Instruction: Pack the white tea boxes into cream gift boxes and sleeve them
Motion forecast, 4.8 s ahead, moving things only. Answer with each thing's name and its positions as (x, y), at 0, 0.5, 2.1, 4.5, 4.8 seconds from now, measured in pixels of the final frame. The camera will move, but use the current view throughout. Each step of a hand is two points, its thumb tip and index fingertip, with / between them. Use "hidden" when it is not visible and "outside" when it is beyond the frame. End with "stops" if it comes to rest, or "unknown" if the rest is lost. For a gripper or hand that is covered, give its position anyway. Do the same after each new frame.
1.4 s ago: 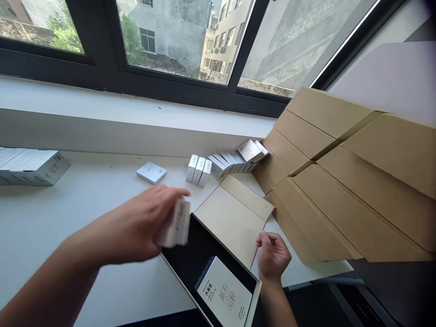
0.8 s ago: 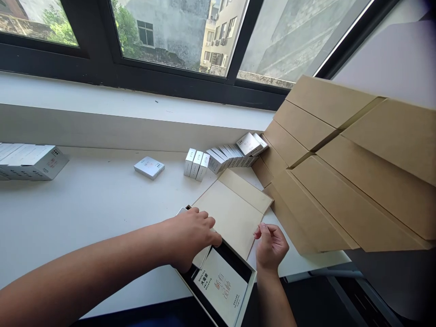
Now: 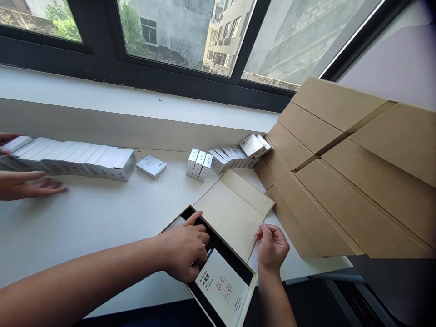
small white tea boxes (first bunch): (177, 226) (158, 236) hidden hidden hidden
cream gift box with hinged lid: (219, 247) (206, 248) (217, 220) outside outside
left hand: (197, 265)/(195, 270) (185, 272)/(182, 277) (188, 241)/(179, 195) outside (55, 228)/outside
right hand: (263, 222)/(261, 231) (249, 200)/(257, 194) (250, 225)/(243, 210) (15, 273)/(42, 209) (49, 259)/(54, 227)

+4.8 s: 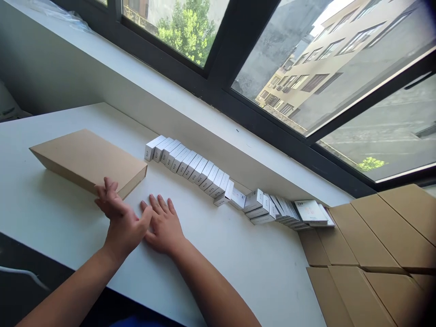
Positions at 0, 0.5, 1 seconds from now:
left hand: (153, 208)/(120, 180) (176, 181)/(154, 161) (162, 154)/(146, 140)
right hand: (135, 229)/(141, 202) (212, 280)/(213, 254) (216, 273)/(220, 250)

